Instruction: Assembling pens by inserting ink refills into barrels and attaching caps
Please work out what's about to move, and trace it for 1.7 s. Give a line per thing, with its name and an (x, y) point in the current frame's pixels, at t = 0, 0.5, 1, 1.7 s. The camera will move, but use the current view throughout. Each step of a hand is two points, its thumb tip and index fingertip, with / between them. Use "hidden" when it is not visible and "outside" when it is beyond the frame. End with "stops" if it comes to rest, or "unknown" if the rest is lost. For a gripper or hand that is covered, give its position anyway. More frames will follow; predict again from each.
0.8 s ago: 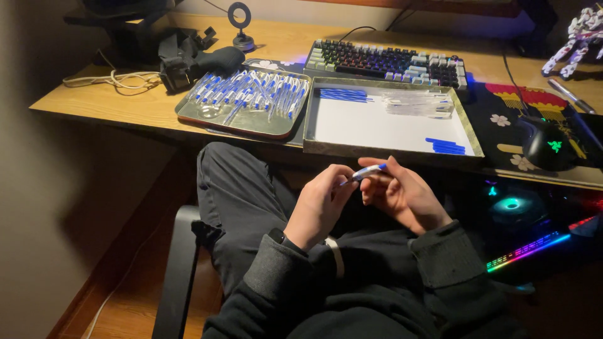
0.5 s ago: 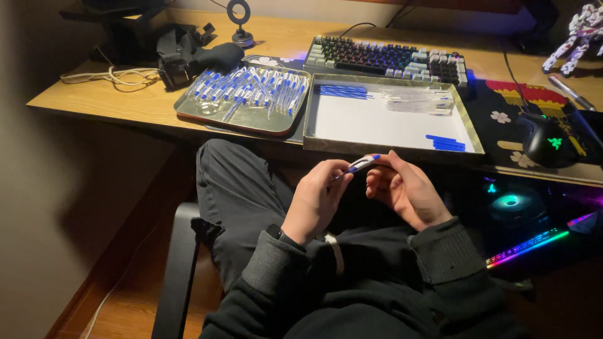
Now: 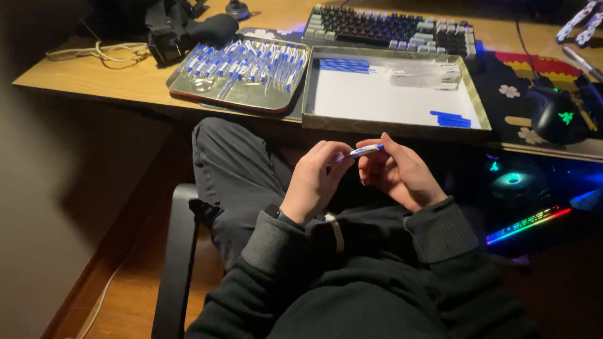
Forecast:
blue and white pen: (360, 152) (360, 149) (364, 158) (291, 45)
left hand: (350, 160)/(350, 151) (351, 157)/(355, 150) (353, 161)/(355, 155) (290, 56)/(287, 54)
right hand: (382, 136)/(357, 144) (391, 129)/(361, 138) (384, 142)/(362, 150) (408, 132)/(385, 132)

